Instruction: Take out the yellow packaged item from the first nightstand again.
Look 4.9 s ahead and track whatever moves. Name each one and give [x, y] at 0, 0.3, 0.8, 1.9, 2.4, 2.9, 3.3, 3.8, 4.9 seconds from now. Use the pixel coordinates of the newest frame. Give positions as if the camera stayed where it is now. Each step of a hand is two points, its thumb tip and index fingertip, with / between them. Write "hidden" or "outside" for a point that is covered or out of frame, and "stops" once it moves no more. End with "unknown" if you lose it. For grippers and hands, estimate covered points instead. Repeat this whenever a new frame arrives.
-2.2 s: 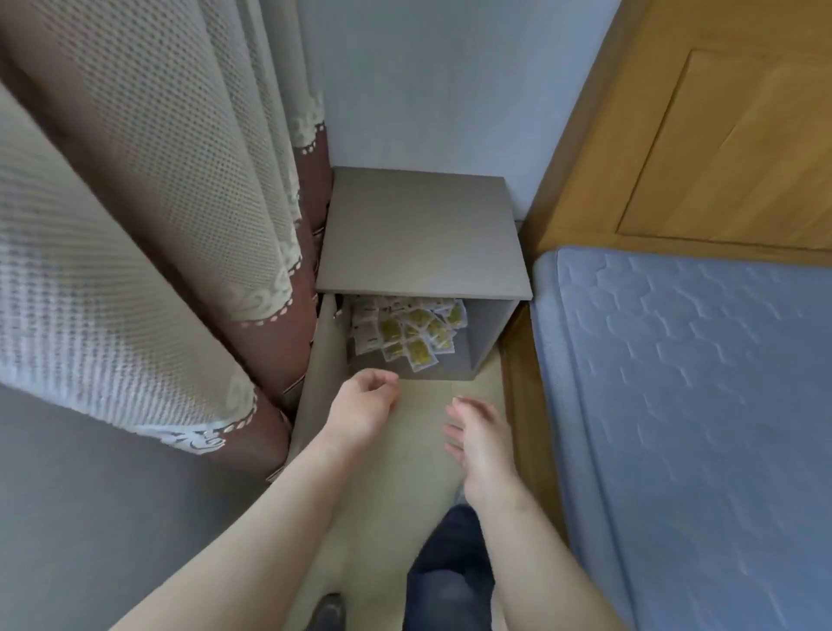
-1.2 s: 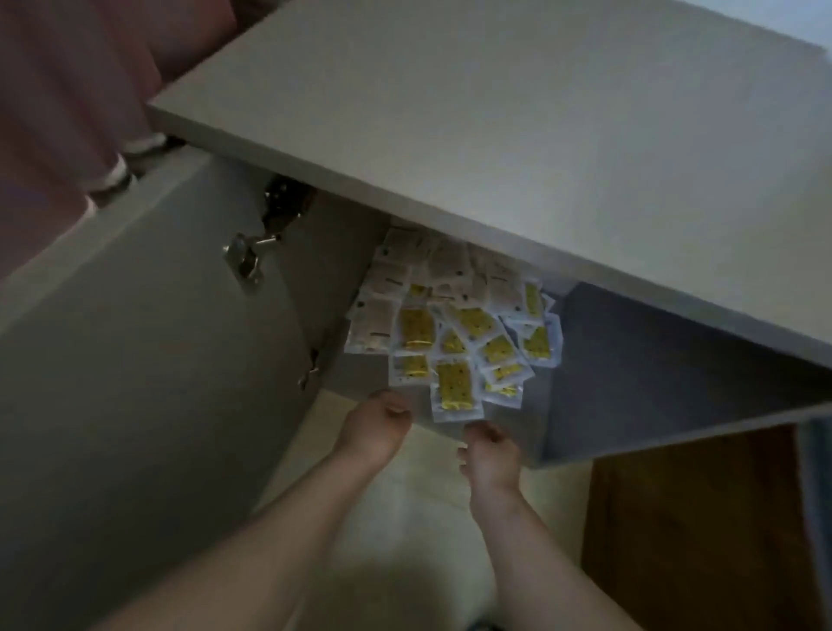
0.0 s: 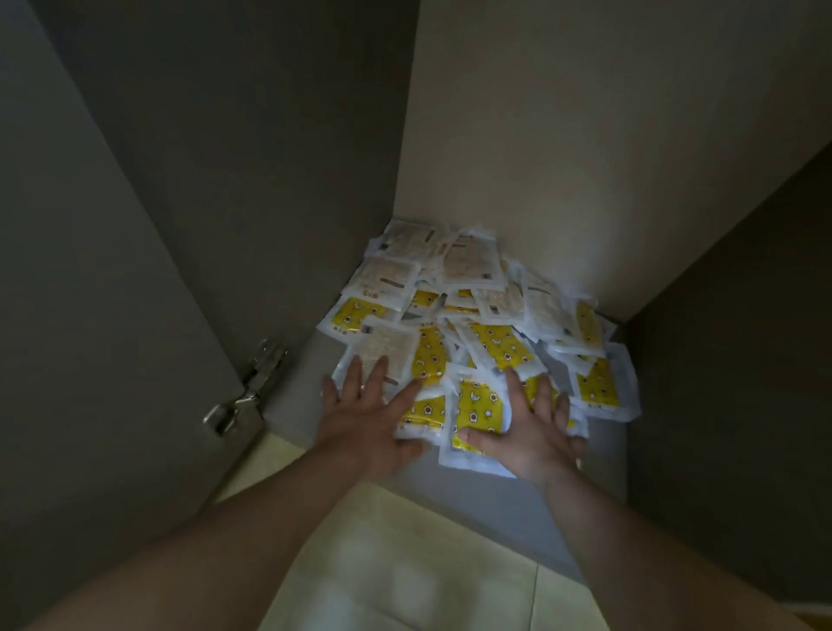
bunch of yellow and white packets: [455, 397] [451, 423] [448, 444] [473, 465] [468, 459] [447, 462] [450, 466] [450, 449] [429, 445]
left hand: [429, 430]/[419, 367] [411, 502]/[403, 453] [386, 477]/[432, 407] [419, 443]/[481, 377] [423, 467]/[461, 403] [398, 495]/[417, 446] [374, 517]/[404, 491] [381, 443]/[393, 428] [399, 435]/[408, 425]
right hand: [457, 424]/[510, 360] [438, 470]/[464, 412] [455, 506]/[480, 419] [511, 528]/[499, 454] [541, 532]/[514, 478] [446, 538]/[491, 453] [489, 575]/[488, 506] [528, 476]/[525, 446] [500, 421]/[479, 448]

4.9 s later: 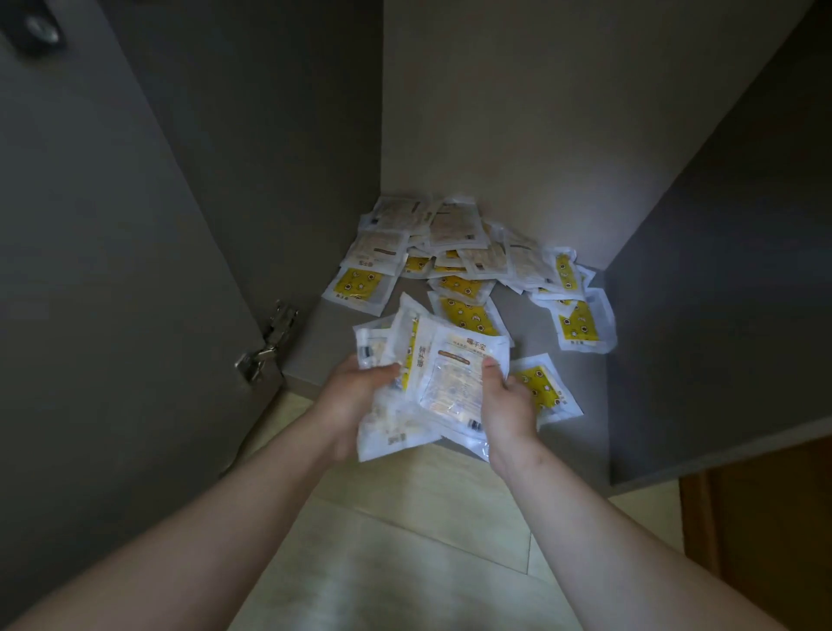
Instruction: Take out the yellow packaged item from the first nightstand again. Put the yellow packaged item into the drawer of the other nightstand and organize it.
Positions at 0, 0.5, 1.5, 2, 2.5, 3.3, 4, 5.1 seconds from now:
bunch of yellow and white packets: [429, 380] [415, 403] [413, 337] [322, 264] hidden hidden hidden hidden
left hand: [401, 369]/[408, 361] [418, 390]/[408, 372] [389, 327]/[382, 312] [282, 201]/[290, 214] unknown
right hand: [488, 352]/[472, 377] [473, 413]/[514, 370] [480, 294]/[481, 289] [400, 181]/[379, 160] unknown

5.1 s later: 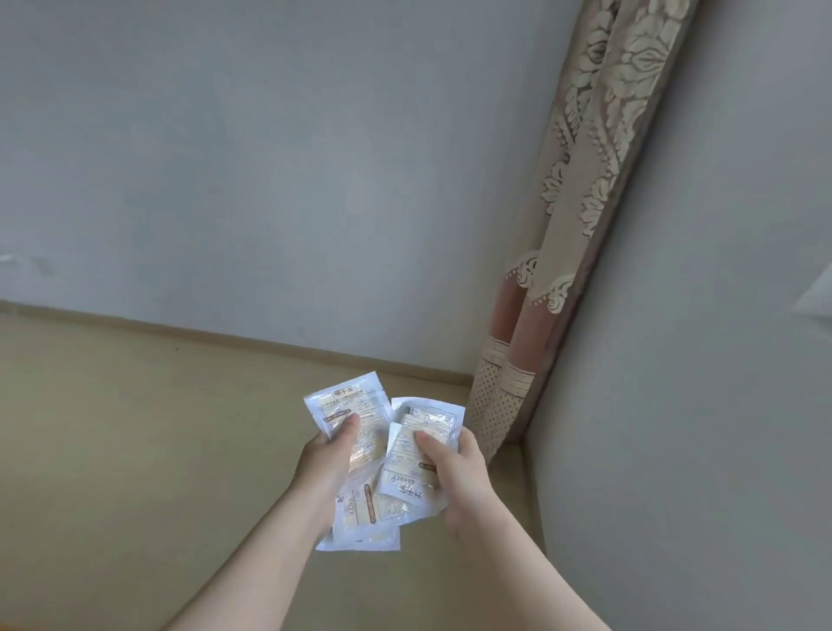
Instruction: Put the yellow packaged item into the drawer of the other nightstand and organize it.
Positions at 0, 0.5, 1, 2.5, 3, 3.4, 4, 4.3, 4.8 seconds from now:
bunch of yellow and white packets: [383, 455] [337, 356] [186, 281] outside outside outside outside hidden hidden
left hand: [353, 411]/[352, 416] [321, 340]/[323, 333] [179, 273]/[182, 267] outside outside outside outside unknown
right hand: [414, 443]/[423, 434] [356, 340]/[358, 346] [207, 269]/[210, 274] outside outside outside outside unknown

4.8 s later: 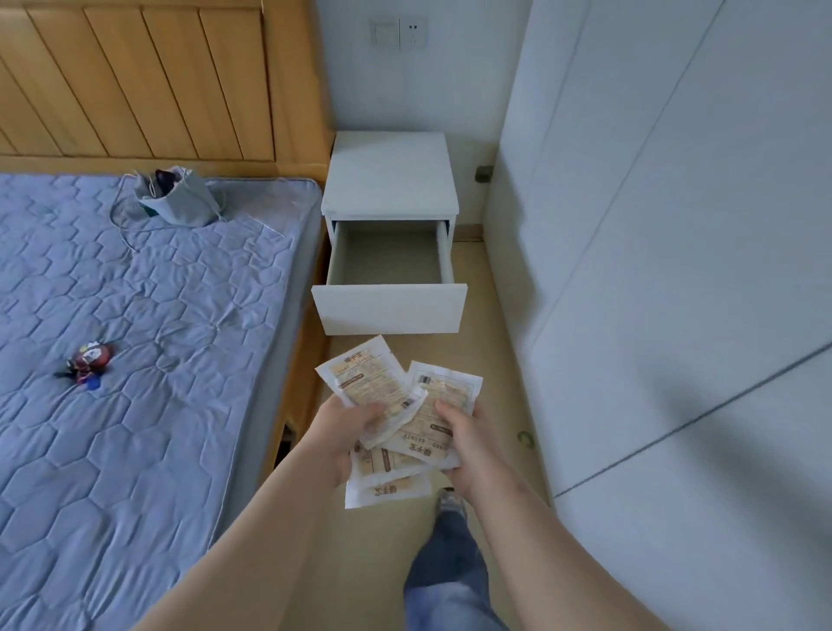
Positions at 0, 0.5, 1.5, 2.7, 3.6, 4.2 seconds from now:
bunch of yellow and white packets: [397, 414] [362, 248] [399, 252] [382, 257] [384, 280] [395, 291]
left hand: [384, 411]/[386, 395] [352, 245]/[355, 240] [399, 253]/[402, 246] [373, 251]/[379, 251] [363, 270]/[369, 263] [370, 286]/[381, 285]
right hand: [431, 408]/[435, 397] [383, 235]/[384, 236] [396, 247]/[405, 248] [399, 256]/[393, 254] [414, 286]/[417, 278] [411, 287]/[414, 280]

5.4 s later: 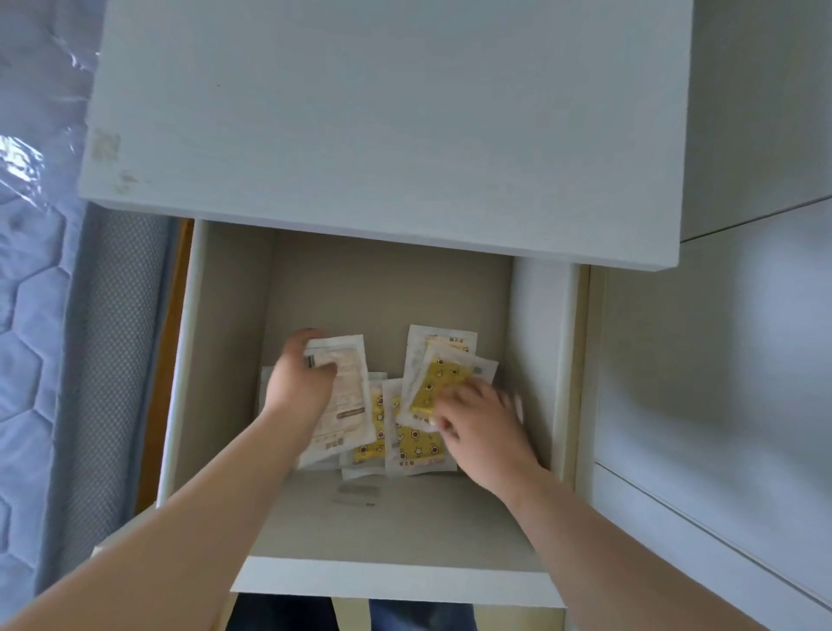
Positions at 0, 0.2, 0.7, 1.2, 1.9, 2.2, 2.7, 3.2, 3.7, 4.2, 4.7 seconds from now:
bunch of yellow and white packets: [387, 401] [398, 400] [407, 406] [412, 419] [391, 426] [383, 426] [365, 426] [379, 426] [366, 423] [368, 426] [373, 430]
left hand: [325, 360]/[322, 324] [347, 349]/[346, 328] [446, 480]/[455, 474] [416, 361]/[433, 314] [365, 434]/[375, 361] [358, 410]/[379, 359] [356, 415]/[372, 367] [394, 425]/[387, 363] [377, 417]/[378, 363] [384, 430]/[384, 374] [375, 415]/[380, 355]
right hand: [441, 423]/[435, 423] [447, 422]/[441, 420] [493, 310]/[482, 302] [453, 397]/[442, 346] [432, 419]/[437, 376] [423, 427]/[434, 384] [395, 417]/[403, 371] [439, 435]/[428, 379] [407, 431]/[399, 382] [411, 414]/[397, 376] [419, 429]/[427, 372]

